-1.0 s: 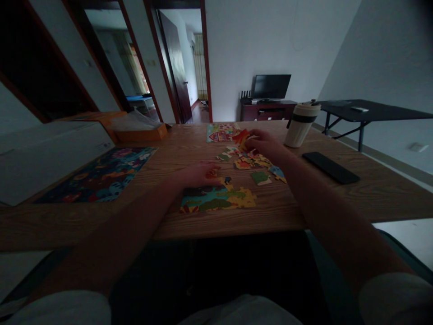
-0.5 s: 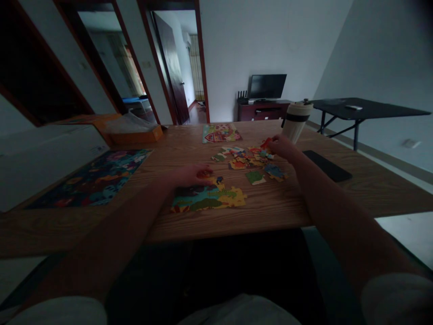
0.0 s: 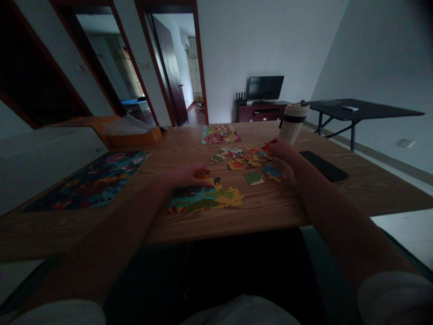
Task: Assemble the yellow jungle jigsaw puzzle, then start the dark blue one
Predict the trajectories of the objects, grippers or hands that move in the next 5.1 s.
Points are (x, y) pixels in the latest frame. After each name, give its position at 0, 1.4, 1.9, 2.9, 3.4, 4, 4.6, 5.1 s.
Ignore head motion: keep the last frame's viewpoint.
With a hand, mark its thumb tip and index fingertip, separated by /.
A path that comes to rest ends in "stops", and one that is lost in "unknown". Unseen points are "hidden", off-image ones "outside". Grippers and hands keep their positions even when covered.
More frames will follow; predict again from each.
red and orange puzzle piece: (270, 145) (274, 155) hidden hidden hidden hidden hidden hidden
multicolored puzzle piece: hidden hidden hidden (238, 159) (254, 143) (267, 132) (256, 146) (253, 151)
right hand: (270, 148)/(268, 148) (274, 151)/(276, 153) (242, 166)/(242, 159) (234, 164)/(230, 161) (251, 144)/(252, 140) (268, 132)/(271, 127) (257, 147)/(258, 146) unknown

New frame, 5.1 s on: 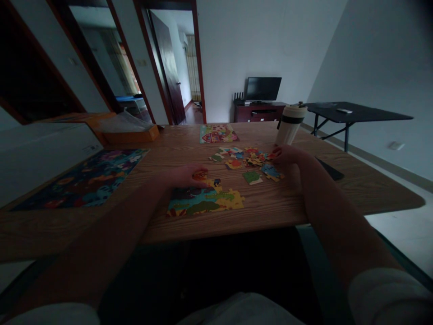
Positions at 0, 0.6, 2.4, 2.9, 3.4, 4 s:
yellow patterned puzzle piece: hidden hidden (243, 158) (211, 172) stops

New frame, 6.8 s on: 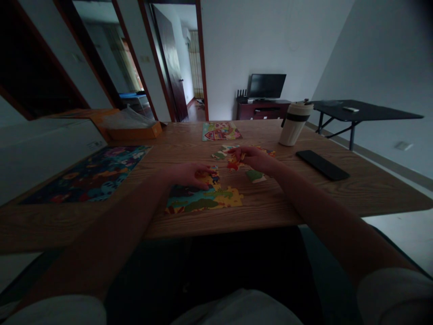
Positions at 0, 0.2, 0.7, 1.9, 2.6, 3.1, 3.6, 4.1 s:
partly assembled jungle puzzle section: (202, 195) (201, 195) (201, 195) (197, 193) (192, 191) (182, 176) (173, 168) (173, 168)
yellow patterned puzzle piece: (213, 170) (213, 170) (213, 169) hidden hidden hidden (193, 157) (193, 157)
orange striped puzzle piece: (233, 163) (239, 169) (237, 164) (260, 135) (246, 156) (231, 175) (230, 187) (227, 185)
left hand: (208, 189)/(216, 173) (208, 189)/(217, 173) (209, 186)/(216, 167) (206, 192)/(211, 169) (209, 188)/(210, 167) (207, 169)/(207, 161) (224, 189)/(228, 187) (225, 195)/(228, 181)
right hand: (237, 161)/(237, 162) (237, 165)/(244, 165) (238, 165)/(240, 161) (257, 136)/(258, 134) (242, 150)/(243, 151) (234, 174)/(231, 173) (240, 167)/(235, 163) (240, 162)/(237, 153)

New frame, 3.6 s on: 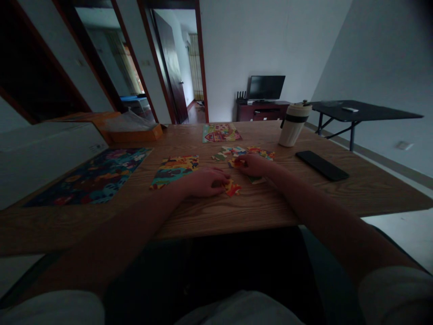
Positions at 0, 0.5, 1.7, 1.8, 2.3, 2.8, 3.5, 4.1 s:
orange striped puzzle piece: (231, 188) (227, 187) (224, 188) (224, 190) (225, 198) (225, 198) (228, 198) (230, 196)
red lion face puzzle piece: hidden hidden (254, 148) (255, 145) (228, 181) stops
left hand: (224, 190)/(228, 188) (226, 196)/(229, 182) (225, 197)/(224, 181) (227, 195)/(223, 182) (216, 191)/(207, 180) (221, 196)/(228, 177) (222, 196)/(230, 181) (225, 192)/(229, 183)
right hand: (240, 168)/(235, 164) (240, 163)/(237, 155) (255, 152)/(256, 146) (256, 145)/(257, 145) (230, 176)/(225, 172) (227, 180)/(224, 176) (233, 182)/(232, 178) (230, 182)/(229, 179)

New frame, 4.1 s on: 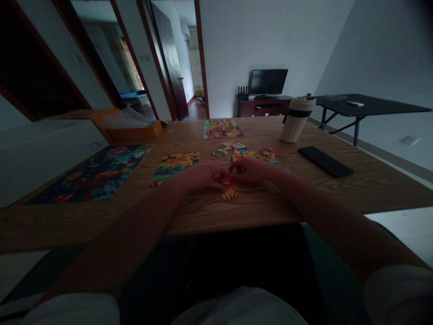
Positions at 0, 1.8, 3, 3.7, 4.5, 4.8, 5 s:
yellow and dark puzzle piece: hidden hidden (252, 153) (227, 163) (221, 173) (229, 171) (230, 169)
left hand: (226, 189)/(230, 180) (227, 190)/(229, 188) (226, 177)/(227, 169) (220, 167)/(227, 160) (219, 167)/(223, 167) (234, 171)/(228, 166) (234, 170)/(229, 166)
right hand: (231, 179)/(230, 176) (232, 180)/(232, 173) (252, 152)/(253, 150) (237, 168)/(233, 167) (241, 178)/(238, 177) (235, 174)/(230, 171) (235, 175)/(228, 167)

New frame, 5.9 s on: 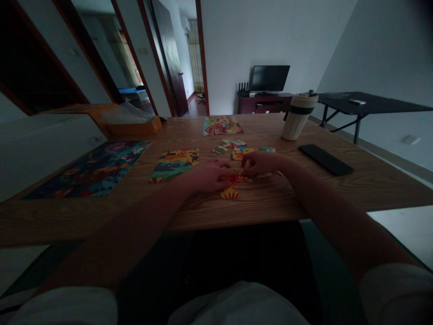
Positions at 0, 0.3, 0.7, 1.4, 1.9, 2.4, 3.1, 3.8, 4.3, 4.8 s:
orange and yellow puzzle piece: hidden hidden hidden (250, 154) (250, 154) (252, 152) (256, 149) (243, 155) (246, 156) (246, 182)
left hand: (230, 184)/(239, 180) (231, 183)/(243, 180) (230, 184)/(239, 173) (236, 191)/(239, 176) (235, 185)/(239, 172) (231, 172)/(234, 162) (225, 164)/(226, 156) (225, 164)/(227, 157) (226, 166)/(227, 158) (234, 189)/(240, 180)
right hand: (243, 175)/(244, 172) (242, 173)/(241, 170) (242, 174)/(242, 170) (262, 144)/(263, 145) (267, 149)/(265, 148) (251, 160)/(248, 148) (250, 155)/(250, 148) (247, 160)/(244, 156) (250, 154)/(244, 148) (244, 177)/(240, 172)

